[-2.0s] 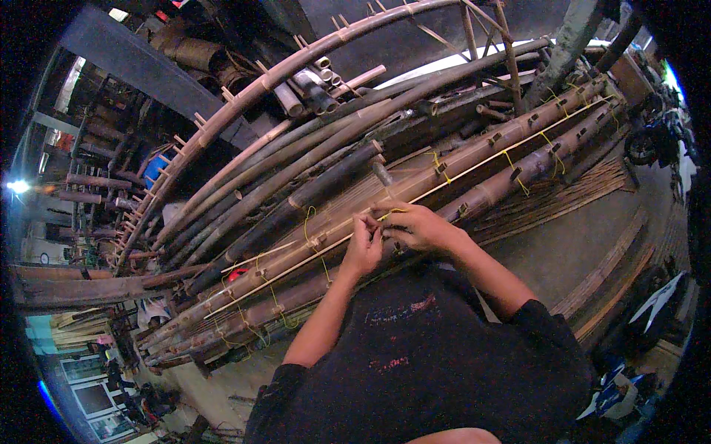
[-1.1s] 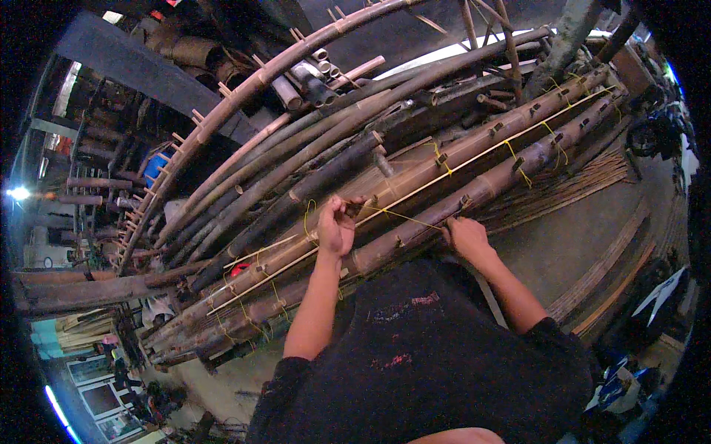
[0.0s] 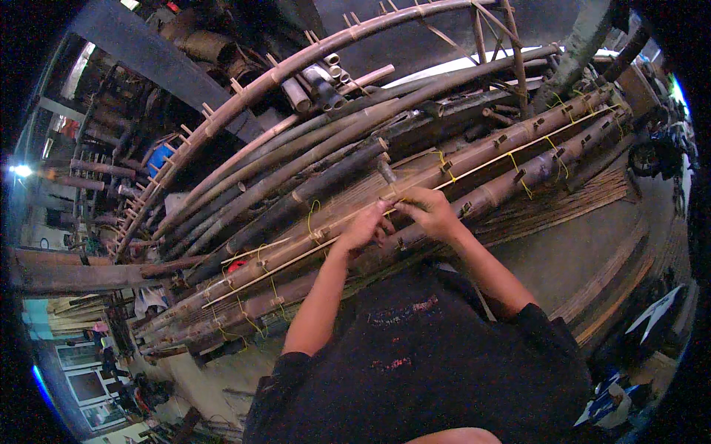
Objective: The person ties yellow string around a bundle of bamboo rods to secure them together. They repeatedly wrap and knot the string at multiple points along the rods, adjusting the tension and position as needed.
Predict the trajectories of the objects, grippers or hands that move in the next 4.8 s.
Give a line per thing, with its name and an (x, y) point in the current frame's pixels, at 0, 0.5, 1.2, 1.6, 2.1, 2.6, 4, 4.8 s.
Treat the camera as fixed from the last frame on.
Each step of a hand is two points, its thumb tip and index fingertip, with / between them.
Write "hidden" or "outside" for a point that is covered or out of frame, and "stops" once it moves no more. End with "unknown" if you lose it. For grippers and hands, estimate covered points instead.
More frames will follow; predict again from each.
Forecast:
left hand: (376, 200)/(386, 209) (382, 220)/(379, 212) (381, 212)/(377, 209) (382, 214)/(377, 210) (381, 208)/(377, 208) (381, 211)/(378, 210) (378, 212)/(376, 215) (380, 195)/(382, 203)
right hand: (399, 207)/(396, 196) (389, 213)/(386, 205) (393, 215)/(389, 204) (389, 230)/(392, 216) (384, 224)/(388, 214) (390, 217)/(392, 216) (391, 217)/(388, 208) (384, 217)/(378, 207)

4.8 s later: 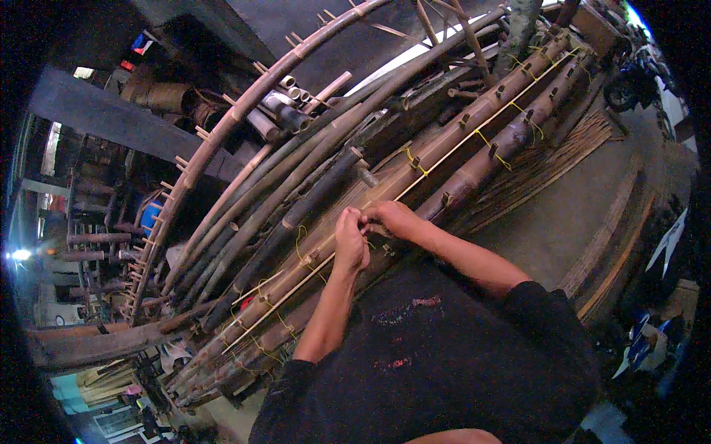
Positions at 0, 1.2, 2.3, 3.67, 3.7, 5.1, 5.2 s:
yellow string: (301, 249) (301, 249) (301, 249) (301, 249) (301, 249) (301, 249) (317, 264)
long thin bamboo strip: (400, 195) (400, 195) (400, 195) (369, 224) (370, 224) (355, 228) (355, 229)
left hand: (355, 208)/(359, 215) (367, 233)/(361, 222) (349, 207)/(356, 211) (332, 272)/(324, 265) (331, 271)/(323, 264) (303, 272)/(297, 263) (306, 280)/(302, 269)
right hand: (367, 226)/(359, 219) (372, 225)/(372, 215) (368, 224)/(365, 216) (327, 293)/(329, 300) (316, 302)/(320, 303) (321, 299)/(311, 291) (323, 294)/(314, 284)

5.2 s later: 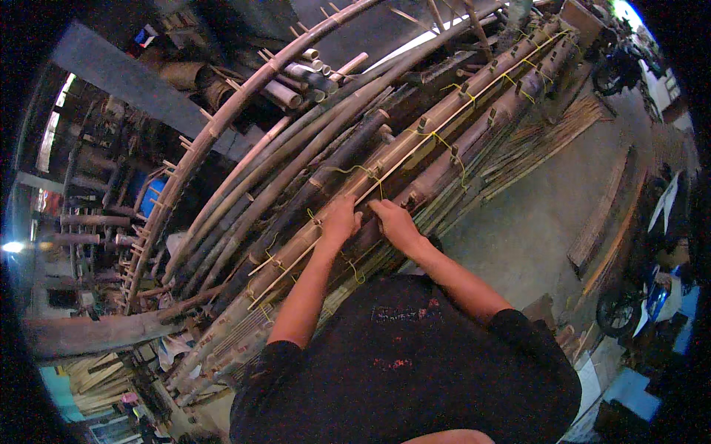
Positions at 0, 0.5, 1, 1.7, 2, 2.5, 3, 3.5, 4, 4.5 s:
yellow string: (375, 183) (381, 176) (380, 176) (364, 176) (365, 175) (371, 173) (360, 176) (379, 157) (373, 164) (373, 178)
long thin bamboo strip: (403, 161) (407, 156) (409, 159) (414, 155) (414, 154) (417, 155) (405, 169) (410, 159) stops
left hand: (356, 212)/(351, 201) (359, 206)/(358, 196) (363, 195)/(361, 185) (361, 184)/(359, 187) (361, 181)/(359, 181) (378, 194)/(375, 190) (381, 185)/(377, 186) stops
right hand: (381, 218)/(371, 206) (379, 204)/(382, 195) (378, 200)/(385, 193) (379, 186)/(377, 181) (374, 186)/(374, 178) (373, 147)/(372, 156) (362, 166)/(343, 162) (357, 120)/(369, 137) (392, 155)/(399, 150) (398, 192)/(385, 177)

